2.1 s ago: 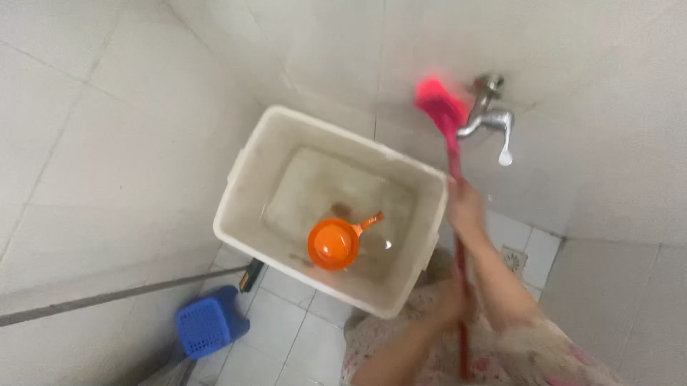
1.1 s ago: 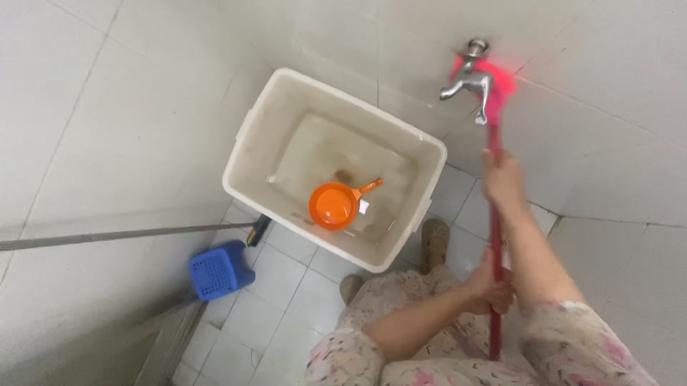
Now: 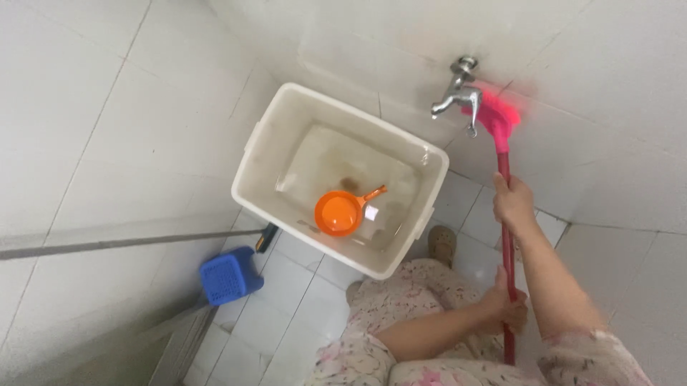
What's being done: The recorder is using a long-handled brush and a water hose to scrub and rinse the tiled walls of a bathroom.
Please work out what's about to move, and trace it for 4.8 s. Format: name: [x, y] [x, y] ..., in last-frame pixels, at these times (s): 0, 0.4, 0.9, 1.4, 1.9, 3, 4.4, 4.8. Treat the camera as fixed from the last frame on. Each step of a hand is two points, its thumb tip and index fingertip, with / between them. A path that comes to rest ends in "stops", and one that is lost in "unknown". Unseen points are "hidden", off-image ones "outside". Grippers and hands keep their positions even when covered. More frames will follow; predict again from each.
pink brush with long red handle: [505, 188] [511, 190] [447, 176] [369, 119] [219, 49] [249, 67] [294, 70] [319, 99]
left hand: [515, 271]/[515, 292] [507, 258]/[539, 290] [444, 213]/[452, 244] [369, 205]/[373, 206] [231, 135]/[238, 124] [242, 109]/[256, 119] [305, 64]/[306, 71] [331, 88]/[327, 77]
right hand: [496, 173]/[492, 186] [501, 167]/[497, 186] [440, 149]/[439, 157] [366, 81]/[366, 89] [214, 4]/outside [244, 78]/[254, 58] [302, 131]/[306, 132] [322, 146]/[321, 151]

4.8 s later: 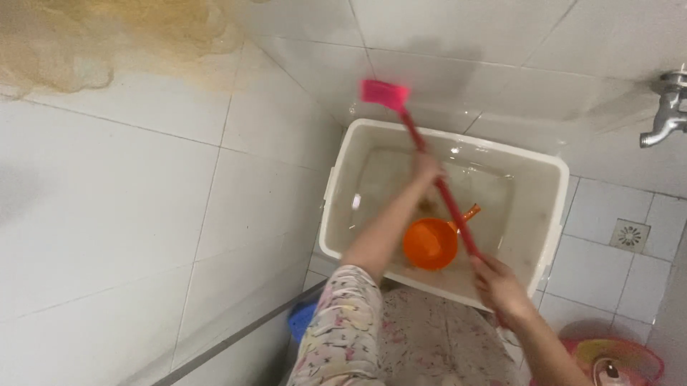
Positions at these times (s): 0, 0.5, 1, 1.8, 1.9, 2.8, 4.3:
pink brush with long red handle: [438, 180] [363, 162] [440, 195] [603, 266] [636, 290] [672, 333] [617, 310]
left hand: [442, 154]/[430, 138] [337, 106]/[339, 114] [429, 126]/[427, 139] [599, 195]/[590, 201] [633, 221]/[623, 222] [669, 249]/[664, 257] [603, 231]/[595, 235]
right hand: [475, 261]/[467, 257] [404, 226]/[396, 211] [471, 287]/[471, 250] outside/[621, 370] outside/[647, 384] outside outside

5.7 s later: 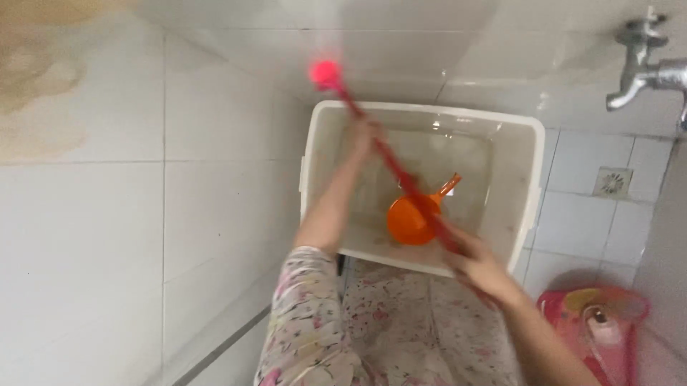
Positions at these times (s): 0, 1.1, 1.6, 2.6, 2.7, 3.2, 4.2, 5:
pink brush with long red handle: [392, 163] [422, 159] [281, 138] [399, 166] [451, 195] [520, 261] [398, 248] [400, 241]
left hand: [371, 114]/[375, 120] [419, 112]/[417, 113] [267, 102]/[267, 107] [397, 191]/[387, 185] [438, 216]/[428, 205] [502, 282]/[493, 265] [402, 267]/[392, 258] [406, 260]/[395, 251]
right hand: [443, 256]/[439, 218] [451, 270]/[456, 229] [320, 205]/[315, 173] outside outside outside outside outside

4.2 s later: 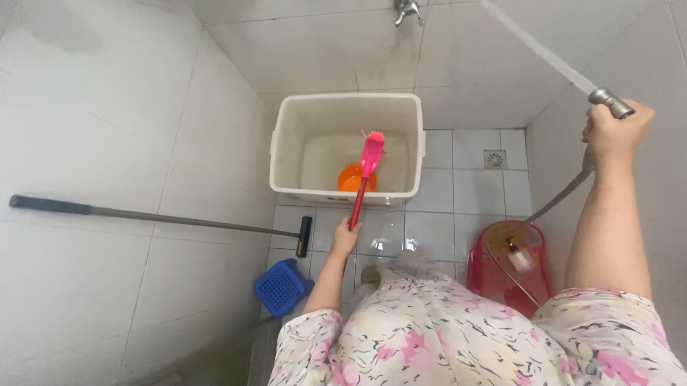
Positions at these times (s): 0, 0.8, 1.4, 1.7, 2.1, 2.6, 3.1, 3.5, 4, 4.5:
pink brush with long red handle: [357, 207] [358, 203] [330, 226] [323, 238] [314, 246] [315, 243] [313, 240] [305, 253] [308, 278] [311, 284]
metal spray nozzle with hose: [610, 104] [562, 108] [493, 91] [467, 87] [452, 78] [458, 80] [413, 99] [413, 143] [389, 203] [385, 198]
left hand: [361, 221]/[354, 218] [364, 217]/[357, 214] [338, 236]/[332, 236] [330, 248]/[322, 245] [323, 257]/[314, 254] [323, 253]/[314, 252] [321, 251]/[311, 248] [310, 261]/[302, 260] [310, 279]/[306, 271] [313, 281]/[308, 270]
right hand: [598, 118]/[593, 120] [556, 121]/[551, 126] [486, 104]/[490, 113] [468, 98]/[466, 104] [450, 93]/[450, 98] [452, 93]/[452, 101] [413, 109]/[417, 119] [410, 153]/[417, 160] [388, 210]/[395, 208] [383, 208]/[392, 205]

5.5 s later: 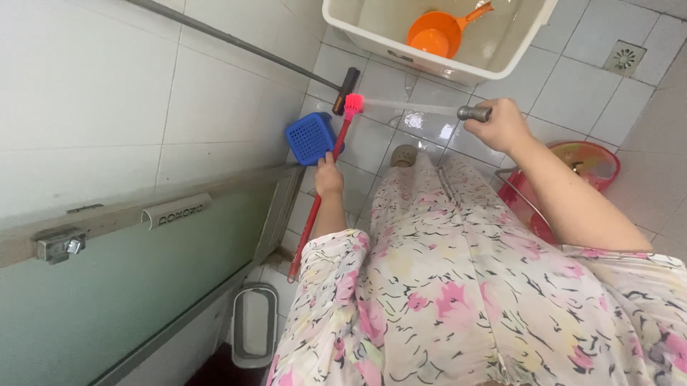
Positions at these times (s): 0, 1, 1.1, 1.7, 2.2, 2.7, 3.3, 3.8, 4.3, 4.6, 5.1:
pink brush with long red handle: [328, 169] [331, 170] [331, 169] [338, 158] [350, 158] [336, 159] [391, 156] [444, 155] [451, 143] [383, 105] [294, 109]
metal spray nozzle with hose: [474, 113] [479, 115] [477, 116] [484, 118] [476, 121] [557, 162] outside outside hidden hidden hidden
large white plastic tub: [438, 24] [438, 24] [438, 24] [438, 24] [438, 24] [438, 24] [438, 24] [438, 24] [438, 24] [438, 24] outside
left hand: [332, 168]/[328, 153] [334, 167]/[331, 153] [334, 167]/[331, 153] [341, 163]/[333, 157] [348, 154]/[355, 161] [342, 159]/[334, 168] [390, 168]/[384, 166] [443, 162]/[439, 160] [436, 154]/[434, 144] [378, 122]/[376, 114] [302, 114]/[293, 109]
right hand: [467, 124]/[474, 121] [471, 126]/[480, 125] [472, 127]/[480, 126] [477, 129]/[486, 128] [469, 129]/[475, 125] [544, 175]/[550, 161] outside outside [469, 141]/[466, 140] [401, 98]/[396, 98] [433, 91]/[443, 73]

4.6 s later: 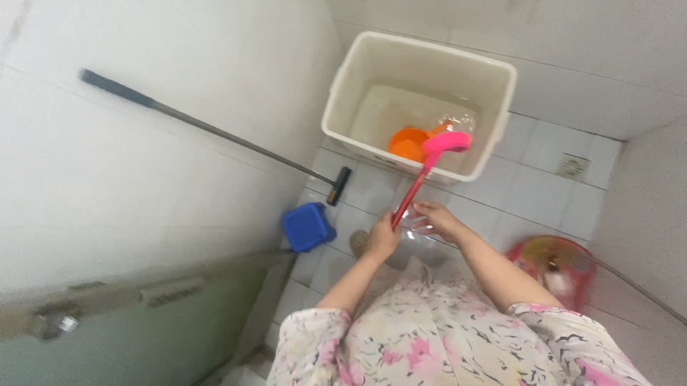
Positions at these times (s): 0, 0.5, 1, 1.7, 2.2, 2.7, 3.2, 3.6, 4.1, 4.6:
pink brush with long red handle: [403, 209] [322, 213] [321, 203] [370, 172] [369, 172] [368, 137] [373, 140] [348, 129] [323, 125] [357, 121]
large white plastic tub: [419, 105] [407, 104] [400, 91] [475, 120] [515, 122] stops
left hand: [399, 224]/[396, 217] [329, 217]/[321, 213] [328, 206]/[324, 207] [373, 179]/[366, 175] [373, 180]/[369, 176] [365, 146]/[363, 137] [371, 148]/[369, 140] [352, 140]/[347, 130] [328, 138]/[323, 130] [354, 131]/[351, 122]
right hand: [417, 204]/[412, 203] [441, 196]/[448, 182] [433, 175]/[433, 173] [510, 225]/[508, 217] [529, 267]/[534, 266] [406, 154]/[401, 154] [405, 141]/[404, 138] [377, 150]/[374, 146] [390, 152]/[389, 151] [375, 103]/[378, 102]

